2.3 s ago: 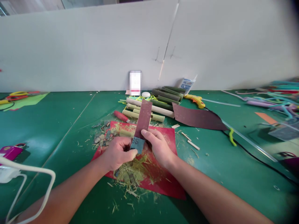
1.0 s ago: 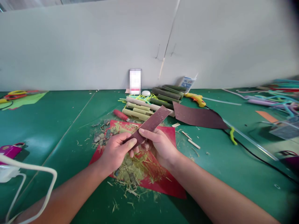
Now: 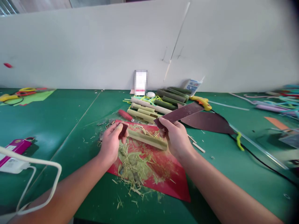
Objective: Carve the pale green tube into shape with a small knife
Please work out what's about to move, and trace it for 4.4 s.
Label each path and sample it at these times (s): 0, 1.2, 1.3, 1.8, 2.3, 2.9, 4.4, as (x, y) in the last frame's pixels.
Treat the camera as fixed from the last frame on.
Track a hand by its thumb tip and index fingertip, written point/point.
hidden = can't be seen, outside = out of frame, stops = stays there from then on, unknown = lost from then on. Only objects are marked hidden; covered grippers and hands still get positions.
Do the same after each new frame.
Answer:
long maroon sandpaper strip: (178, 114) (107, 108) stops
small blue-backed sandpaper piece: (123, 129) (129, 131) (130, 131) (131, 127) (133, 127) (142, 138) (143, 139)
left hand: (123, 125)/(127, 130) (132, 133)/(131, 129) (133, 134)/(133, 129) (133, 131)/(136, 130) (136, 134)/(138, 134) (139, 137)/(142, 136) (141, 139)/(143, 139)
right hand: (161, 118)/(160, 124) (153, 146)/(155, 144) (152, 147)/(154, 146) (151, 153)/(148, 143) (151, 152)/(151, 151) stops

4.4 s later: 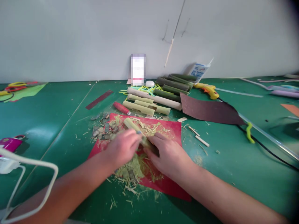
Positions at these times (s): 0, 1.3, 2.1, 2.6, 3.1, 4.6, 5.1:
small blue-backed sandpaper piece: (139, 133) (134, 128) (144, 142) (130, 121) (142, 136) (129, 119) (128, 118)
left hand: (136, 133)/(139, 133) (136, 131)/(137, 132) (137, 135)/(139, 136) (131, 125)/(132, 124) (136, 131)/(139, 130) (134, 127)/(136, 128) (133, 128)/(136, 128)

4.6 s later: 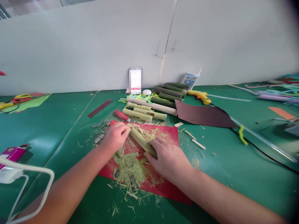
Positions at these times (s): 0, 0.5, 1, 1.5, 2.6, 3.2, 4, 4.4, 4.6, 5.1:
small blue-backed sandpaper piece: (129, 126) (128, 125) (130, 127) (137, 137) (136, 135) (127, 126) (130, 128) (128, 125) (134, 133) (135, 132)

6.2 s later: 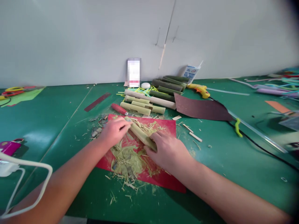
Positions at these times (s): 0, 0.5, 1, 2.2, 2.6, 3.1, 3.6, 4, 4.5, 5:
small blue-backed sandpaper piece: (129, 122) (135, 126) (129, 126) (127, 119) (125, 122) (128, 118) (130, 119) (130, 121) (141, 131) (130, 120)
left hand: (130, 125)/(134, 123) (134, 128)/(137, 126) (134, 129)/(137, 124) (127, 119)/(129, 121) (128, 123)/(131, 120) (128, 121)/(132, 120) (130, 124)/(134, 121) (131, 125)/(135, 124) (135, 130)/(140, 130) (134, 127)/(138, 126)

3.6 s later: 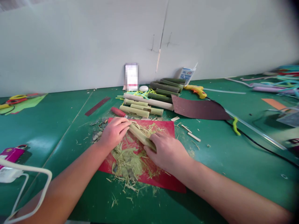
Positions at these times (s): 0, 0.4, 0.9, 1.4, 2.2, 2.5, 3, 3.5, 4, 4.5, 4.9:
small blue-backed sandpaper piece: (128, 122) (129, 124) (139, 133) (128, 123) (139, 133) (136, 130) (142, 139) (139, 135) (127, 123) (127, 124) (142, 142)
left hand: (128, 127)/(133, 124) (130, 128)/(134, 126) (133, 133)/(138, 133) (133, 129)/(136, 128) (134, 132)/(139, 131) (134, 133)/(139, 132) (134, 134)/(138, 133) (135, 133)/(139, 133) (133, 131)/(137, 131) (133, 133)/(137, 134) (135, 136)/(138, 136)

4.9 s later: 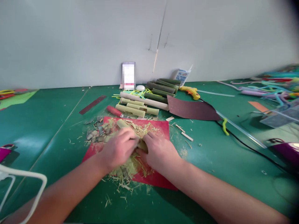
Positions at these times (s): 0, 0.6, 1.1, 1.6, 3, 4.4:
small blue-backed sandpaper piece: (137, 140) (136, 136) (133, 135) (132, 131) (127, 130) (120, 124)
left hand: (130, 133)/(133, 134) (129, 132)/(133, 132) (126, 131)/(131, 130) (130, 134)/(135, 133) (123, 130)/(127, 129) (120, 125)/(124, 124)
right hand: (140, 147)/(145, 144) (141, 147)/(145, 144) (141, 147)/(145, 144) (140, 142)/(146, 144) (141, 147)/(144, 144) (144, 141)/(147, 139)

